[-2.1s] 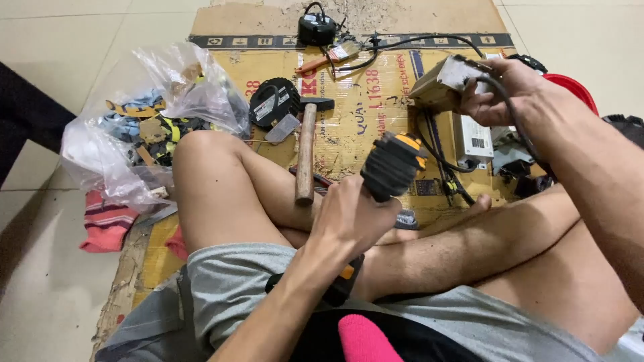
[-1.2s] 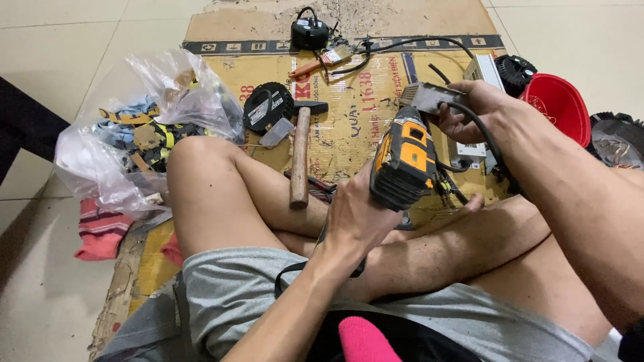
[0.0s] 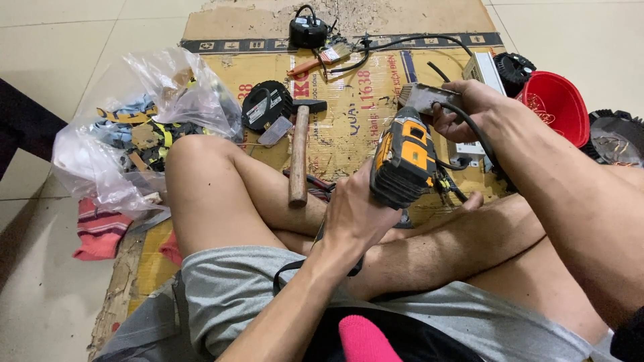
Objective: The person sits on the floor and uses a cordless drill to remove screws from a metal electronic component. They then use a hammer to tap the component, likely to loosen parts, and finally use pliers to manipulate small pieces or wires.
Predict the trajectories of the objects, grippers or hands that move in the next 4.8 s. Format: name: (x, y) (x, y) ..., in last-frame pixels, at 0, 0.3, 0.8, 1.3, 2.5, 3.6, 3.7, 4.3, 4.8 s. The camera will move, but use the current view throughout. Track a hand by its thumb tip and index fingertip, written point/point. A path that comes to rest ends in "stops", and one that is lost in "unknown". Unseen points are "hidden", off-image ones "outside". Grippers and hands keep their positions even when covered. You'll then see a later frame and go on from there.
orange and black cordless drill: (404, 164) (406, 165) (398, 162) (398, 162) (389, 162) (398, 165) stops

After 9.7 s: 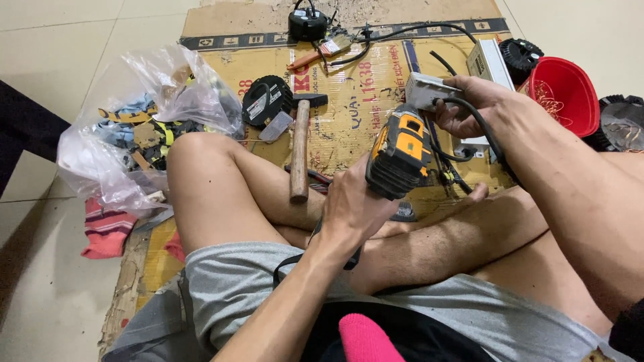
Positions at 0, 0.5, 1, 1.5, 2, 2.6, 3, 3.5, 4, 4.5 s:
orange and black cordless drill: (399, 157) (400, 158) (396, 157) (398, 158) (398, 157) (402, 169) (406, 177) (403, 174) (386, 159) (336, 183)
silver metal power supply box with black cable: (431, 93) (430, 93) (430, 92) (432, 93) (430, 93) (433, 95) (433, 98) (434, 96) (450, 79) (411, 126)
left hand: (394, 193)/(389, 177) (391, 194)/(388, 175) (392, 195)/(387, 181) (395, 196)/(389, 180) (391, 196)/(390, 180) (381, 197)/(381, 170) (371, 196)/(376, 172) (369, 196)/(374, 169) (385, 180)/(376, 179) (365, 215)/(362, 235)
right hand: (442, 83)/(441, 102) (444, 82)/(440, 102) (443, 85)/(440, 104) (447, 82)/(445, 101) (443, 83)/(443, 102) (453, 84)/(452, 104) (452, 90)/(449, 109) (455, 90)/(452, 109) (478, 62)/(468, 63) (422, 120)/(417, 137)

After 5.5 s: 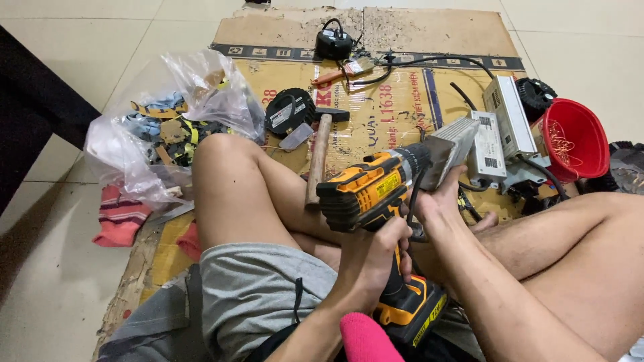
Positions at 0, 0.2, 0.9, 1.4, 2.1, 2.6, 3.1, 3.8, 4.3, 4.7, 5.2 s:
orange and black cordless drill: (372, 196) (372, 197) (373, 197) (374, 196) (376, 196) (378, 195) (377, 195) (380, 192) (366, 189) (310, 176) (341, 181)
silver metal power supply box with black cable: (447, 151) (447, 152) (446, 152) (446, 151) (444, 151) (443, 152) (444, 151) (443, 152) (444, 154) (426, 160) (420, 167)
left hand: (407, 230)/(400, 248) (406, 226)/(405, 249) (408, 227)/(406, 247) (408, 226)/(404, 244) (411, 224)/(406, 243) (412, 224)/(406, 239) (410, 223)/(405, 240) (420, 208)/(407, 232) (411, 223)/(406, 256) (352, 196)/(351, 219) (367, 186)/(355, 200)
right hand: (466, 161)/(431, 151) (451, 165)/(434, 150) (462, 153)/(430, 144) (457, 147)/(427, 143) (459, 149)/(415, 153) (457, 154)/(421, 155) (460, 154)/(419, 155) (459, 151)/(430, 158) (461, 157)/(428, 164) (442, 159)/(417, 180) (424, 163)/(413, 185)

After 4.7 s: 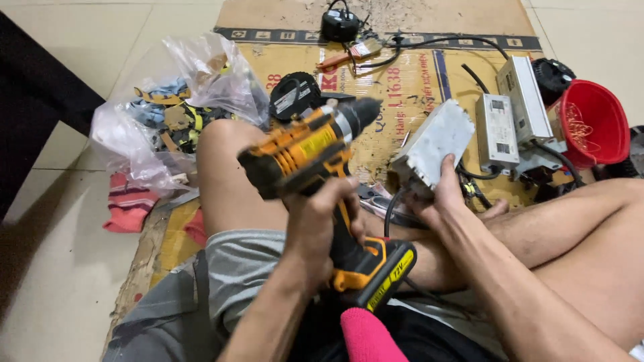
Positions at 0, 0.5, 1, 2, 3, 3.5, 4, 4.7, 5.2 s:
orange and black cordless drill: (314, 161) (346, 167) (356, 170) (404, 171) (400, 172) (398, 170) (404, 172) (410, 175) (396, 172)
silver metal power supply box with black cable: (436, 146) (430, 153) (449, 145) (465, 136) (464, 136) stops
left hand: (357, 181)/(357, 206) (374, 171)/(360, 186) (379, 169)/(372, 195) (427, 195)/(416, 196) (436, 200)/(420, 207) (433, 180)/(419, 186) (440, 189)/(416, 191) (430, 193)/(414, 202) (423, 190)/(400, 187)
right hand: (452, 145)/(426, 166) (434, 149)/(422, 172) (469, 152)/(435, 165) (483, 146)/(450, 144) (481, 147)/(450, 142) (482, 143)/(454, 140) (477, 136)/(447, 137) (469, 129)/(438, 134) (471, 129)/(449, 129)

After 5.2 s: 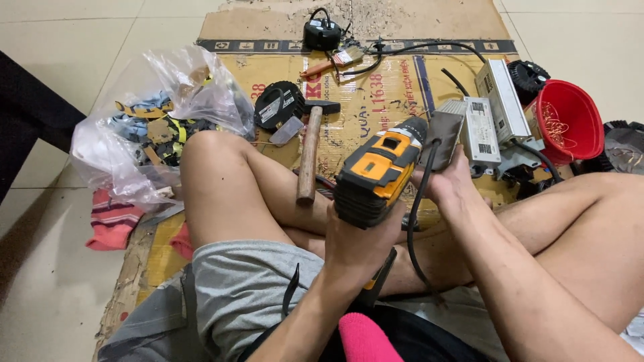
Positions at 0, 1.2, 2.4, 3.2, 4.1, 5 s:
left hand: (405, 192)/(383, 190) (403, 195)/(402, 198) (400, 197)/(401, 195) (407, 194)/(409, 175) (418, 184)/(407, 188) (395, 186)/(376, 182)
right hand: (450, 131)/(429, 132) (449, 135)/(428, 140) (458, 138)/(431, 147) (455, 139)/(425, 144) (455, 138)/(425, 146) (451, 132)/(428, 142)

